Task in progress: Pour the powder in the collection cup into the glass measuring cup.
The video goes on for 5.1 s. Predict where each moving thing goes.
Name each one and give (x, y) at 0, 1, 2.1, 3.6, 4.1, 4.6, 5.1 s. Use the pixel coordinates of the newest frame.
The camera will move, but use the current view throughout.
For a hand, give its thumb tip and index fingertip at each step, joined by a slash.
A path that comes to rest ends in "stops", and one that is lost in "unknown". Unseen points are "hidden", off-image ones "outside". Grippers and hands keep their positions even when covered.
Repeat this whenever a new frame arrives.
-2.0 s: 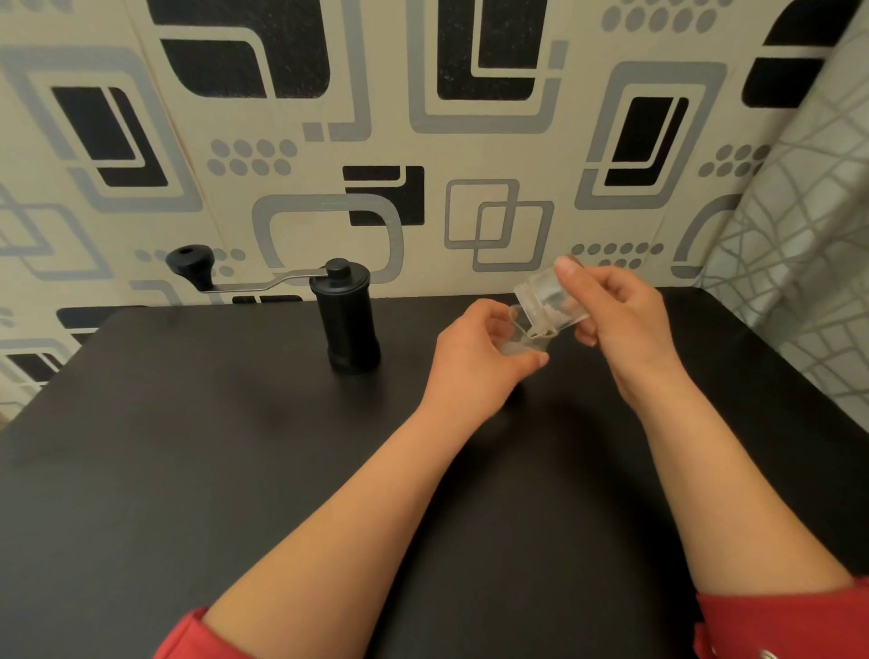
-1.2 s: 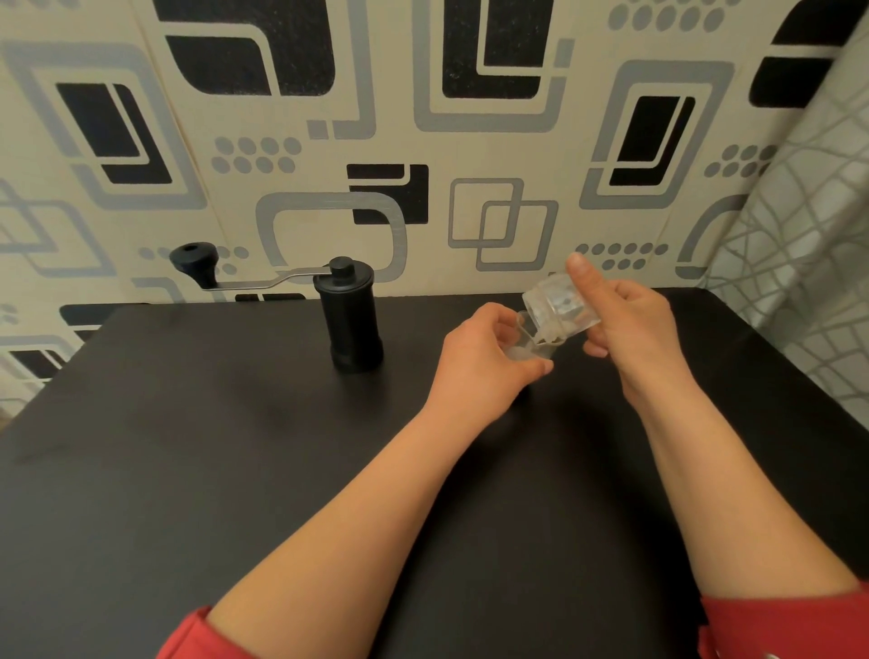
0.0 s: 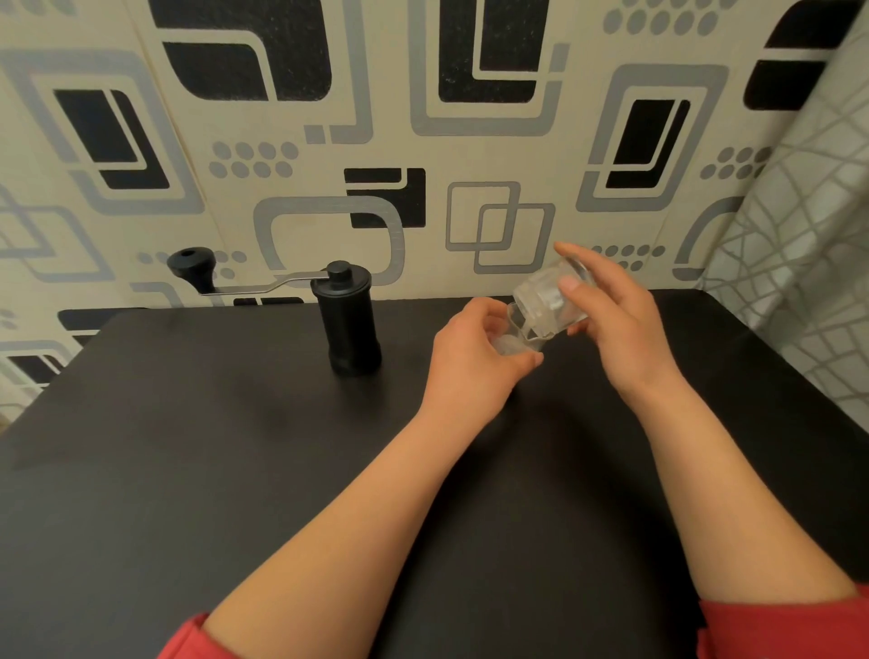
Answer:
right hand: (566, 274)/(556, 240) (562, 295)/(552, 238) (556, 292)/(554, 244) (546, 305)/(551, 242) (546, 291)/(552, 235) (549, 276)/(558, 252) (565, 258)/(569, 274)

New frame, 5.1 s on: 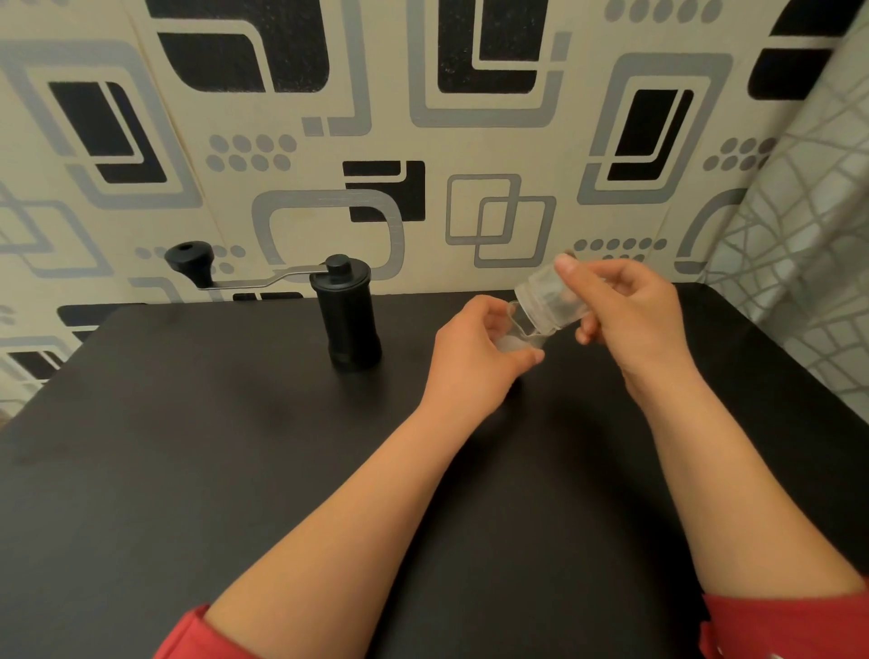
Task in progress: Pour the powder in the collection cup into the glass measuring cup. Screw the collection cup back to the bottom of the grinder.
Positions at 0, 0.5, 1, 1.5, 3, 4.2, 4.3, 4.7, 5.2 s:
clear collection cup: (553, 296) (552, 297) (547, 292) (570, 276) (580, 279) (574, 277) (572, 277) (567, 275) (555, 278)
glass measuring cup: (519, 336) (517, 335) (521, 336) (522, 323) (523, 309) (503, 311) stops
left hand: (541, 355)/(515, 310) (540, 357)/(514, 310) (540, 355)/(517, 309) (533, 333)/(503, 308) (517, 329)/(494, 297) (490, 316)/(452, 275) (479, 309)/(452, 285) (409, 323)/(390, 348) (394, 325)/(319, 307)
right hand: (565, 250)/(570, 267) (563, 253)/(578, 267) (550, 261)/(576, 260) (606, 231)/(572, 258) (613, 253)/(574, 270) (596, 268)/(561, 279) (594, 269)/(560, 278) (589, 266)/(557, 274) (576, 268)/(555, 271)

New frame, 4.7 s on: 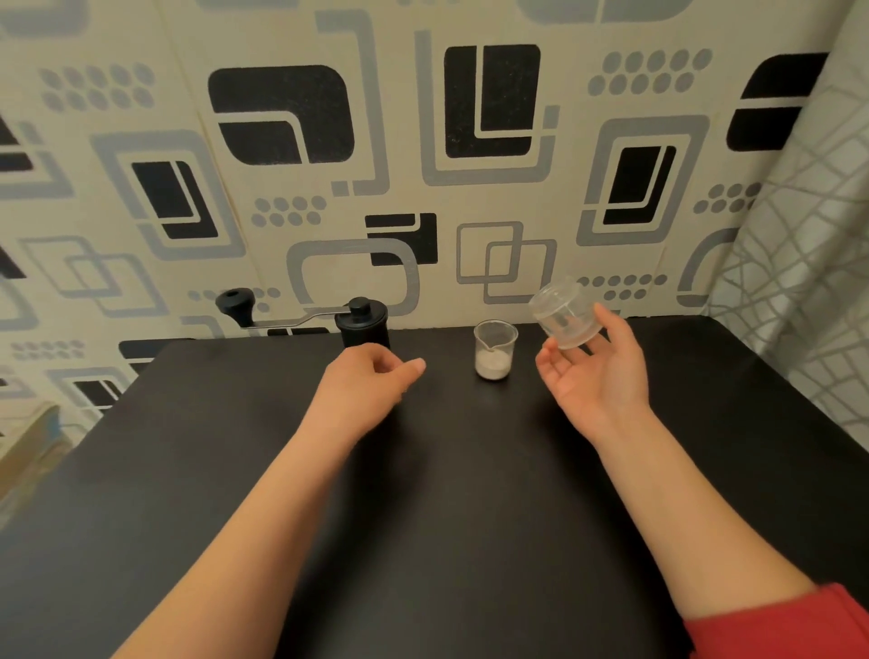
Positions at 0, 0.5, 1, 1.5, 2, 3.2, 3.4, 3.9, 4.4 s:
clear collection cup: (566, 312) (556, 315) (551, 314) (551, 310) (530, 313) (501, 331) stops
black hand-crank grinder: (364, 330) (364, 330) (372, 330) (412, 294) (403, 290) (425, 290) stops
left hand: (422, 356)/(405, 379) (409, 358)/(343, 342) (403, 340)/(365, 330) (436, 285)/(411, 280) (429, 290)/(417, 277) (448, 290)/(443, 280) stops
right hand: (584, 304)/(558, 311) (573, 307)/(557, 308) (568, 306)/(554, 306) (563, 304)/(561, 299) (534, 315)/(537, 300) (510, 321)/(506, 316) (508, 329)/(498, 317) (525, 311)/(498, 322) (514, 320)/(489, 330)

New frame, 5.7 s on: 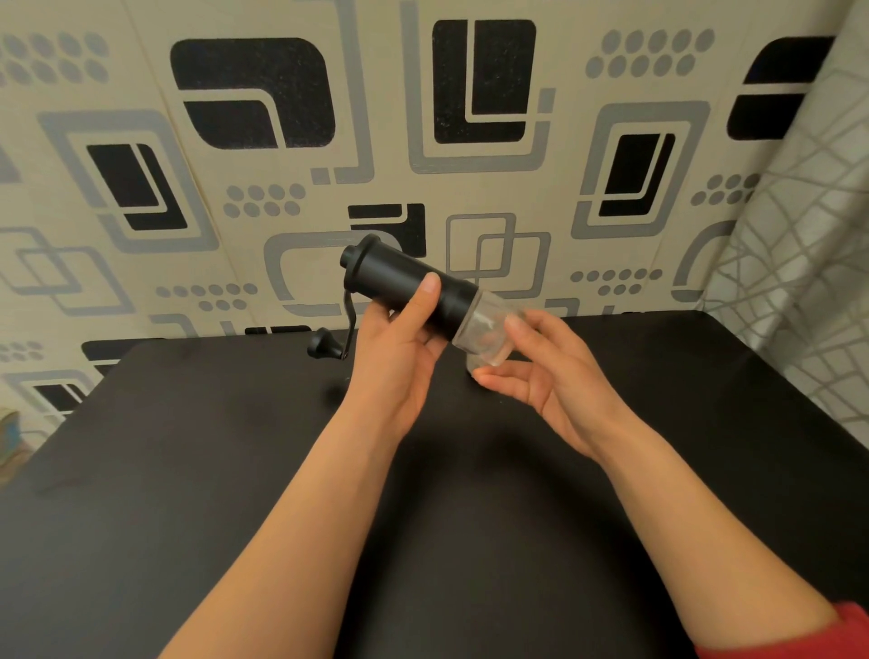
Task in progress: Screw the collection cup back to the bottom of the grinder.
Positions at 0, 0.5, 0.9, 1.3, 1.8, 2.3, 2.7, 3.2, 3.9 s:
clear collection cup: (487, 327) (491, 329) (492, 330) (494, 331) (494, 332) (489, 336) (472, 351) (421, 353) (387, 369)
black hand-crank grinder: (410, 284) (414, 283) (415, 283) (419, 284) (419, 283) (419, 280) (425, 273) (411, 269) (384, 302)
left hand: (438, 284)/(432, 272) (441, 285)/(432, 274) (441, 285)/(432, 276) (444, 286)/(435, 277) (442, 288)/(436, 279) (440, 286)/(433, 279) (446, 285)/(431, 262) (418, 292)/(395, 251) (388, 325)/(365, 278)
right hand: (508, 317)/(489, 313) (518, 305)/(482, 315) (501, 327)/(484, 316) (520, 303)/(486, 316) (505, 318)/(491, 317) (504, 324)/(486, 322) (470, 358)/(472, 330) (406, 364)/(432, 311) (372, 377)/(390, 328)

